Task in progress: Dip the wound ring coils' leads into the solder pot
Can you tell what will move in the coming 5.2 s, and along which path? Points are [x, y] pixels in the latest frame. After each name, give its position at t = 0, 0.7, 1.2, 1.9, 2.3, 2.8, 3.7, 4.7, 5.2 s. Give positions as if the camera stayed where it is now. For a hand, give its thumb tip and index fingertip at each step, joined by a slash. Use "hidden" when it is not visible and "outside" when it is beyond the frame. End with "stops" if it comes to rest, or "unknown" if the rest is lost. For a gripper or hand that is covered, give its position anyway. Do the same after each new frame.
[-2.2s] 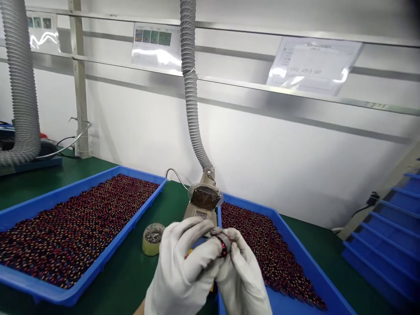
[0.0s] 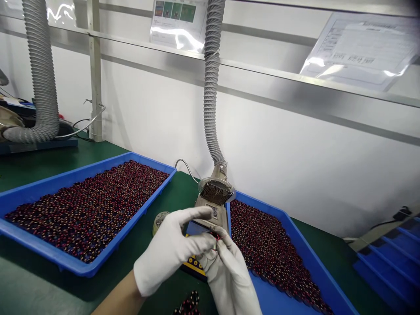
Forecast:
red wound ring coil: [217, 238] [220, 241] [216, 248] [219, 246] [221, 248] [221, 239] [214, 245] [223, 201] [218, 201]
left hand: [216, 236]/[215, 219] [208, 225]/[210, 225] [222, 239]/[222, 241] [209, 240]/[216, 226] [203, 229]/[206, 222] [212, 231]/[214, 219] [212, 230]/[210, 212] [151, 280]/[150, 288] unknown
right hand: [217, 239]/[215, 228] [227, 241]/[223, 230] [224, 246]/[218, 233] [227, 245]/[220, 234] [228, 250]/[222, 235] [214, 245]/[226, 245] [208, 250]/[216, 256] [213, 199]/[214, 200] [209, 200]/[212, 202]

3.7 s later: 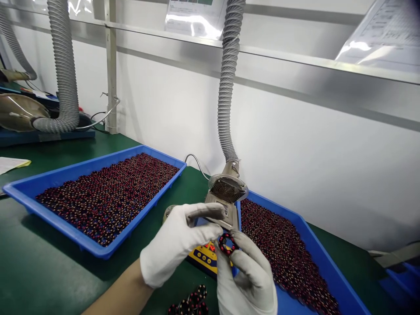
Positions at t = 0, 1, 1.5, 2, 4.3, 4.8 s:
red wound ring coil: [228, 244] [235, 199] [228, 199] [233, 197] [249, 200] [238, 207]
left hand: [228, 229]/[225, 210] [160, 269]/[160, 277] unknown
right hand: [221, 249]/[231, 256] [224, 196]/[225, 197] [219, 197]/[222, 199] [223, 195]/[226, 196] [239, 200]/[238, 194] [236, 208]/[230, 201]

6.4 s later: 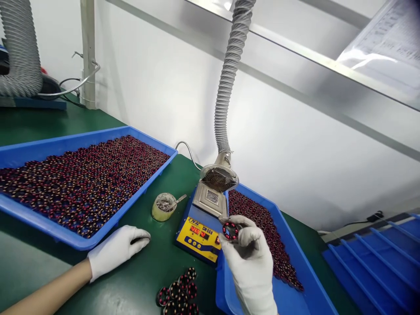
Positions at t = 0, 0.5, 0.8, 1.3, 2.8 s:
red wound ring coil: [231, 231] [233, 230] [234, 205] [221, 191] [236, 251]
right hand: [224, 235]/[243, 249] [232, 238]/[244, 227] [233, 200]/[232, 193] [213, 189]/[215, 190] [233, 251]/[234, 251]

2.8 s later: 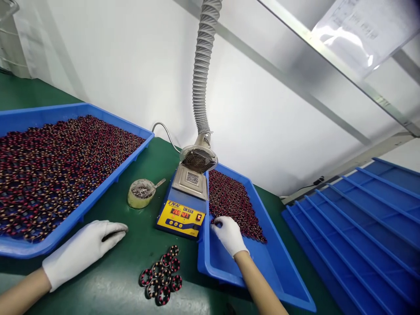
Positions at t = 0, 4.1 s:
left hand: [126, 235]/[128, 231] outside
right hand: [213, 224]/[214, 224] [238, 314]/[225, 299]

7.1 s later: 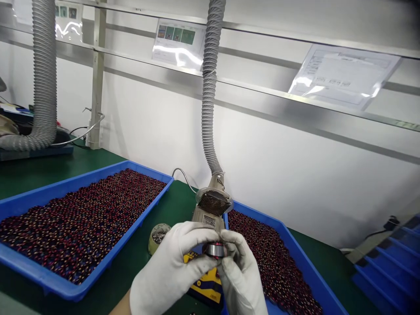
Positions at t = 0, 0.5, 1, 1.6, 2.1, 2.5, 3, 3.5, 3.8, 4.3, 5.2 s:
red wound ring coil: [215, 249] [216, 255] [208, 248] [208, 248] [205, 250] [209, 251] [207, 244] [205, 248] [206, 247] [205, 247] [215, 216]
left hand: [216, 260]/[222, 239] [215, 256]/[225, 247] [211, 253]/[221, 240] [213, 256]/[220, 242] [201, 251]/[209, 242] [200, 247]/[205, 232] [203, 239]/[202, 214] [206, 240]/[205, 227] [192, 227]/[190, 214] [198, 229]/[197, 215] [145, 308]/[149, 308]
right hand: [224, 255]/[222, 239] [245, 241]/[240, 243] [211, 240]/[211, 232] [214, 241]/[208, 232] [213, 245]/[209, 239] [217, 250]/[211, 245] [202, 252]/[210, 260] [198, 252]/[204, 262] [197, 253]/[204, 264] [195, 253]/[203, 265] [213, 218]/[213, 212]

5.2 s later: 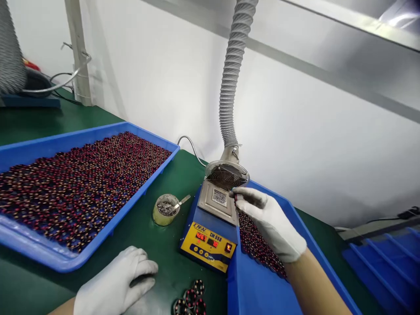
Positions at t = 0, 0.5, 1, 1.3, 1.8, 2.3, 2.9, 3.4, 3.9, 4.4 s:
red wound ring coil: [236, 196] [229, 188] [235, 185] [254, 190] [269, 237] [238, 205] [222, 199] [228, 193] [261, 195] [279, 250]
right hand: [236, 199]/[232, 190] [219, 186]/[221, 187] [224, 183]/[227, 184] [245, 189]/[243, 185] [272, 248]/[279, 238] [238, 208]/[227, 201] [227, 201]/[216, 198] [230, 194]/[222, 189] [252, 195]/[256, 182] [271, 264]/[300, 287]

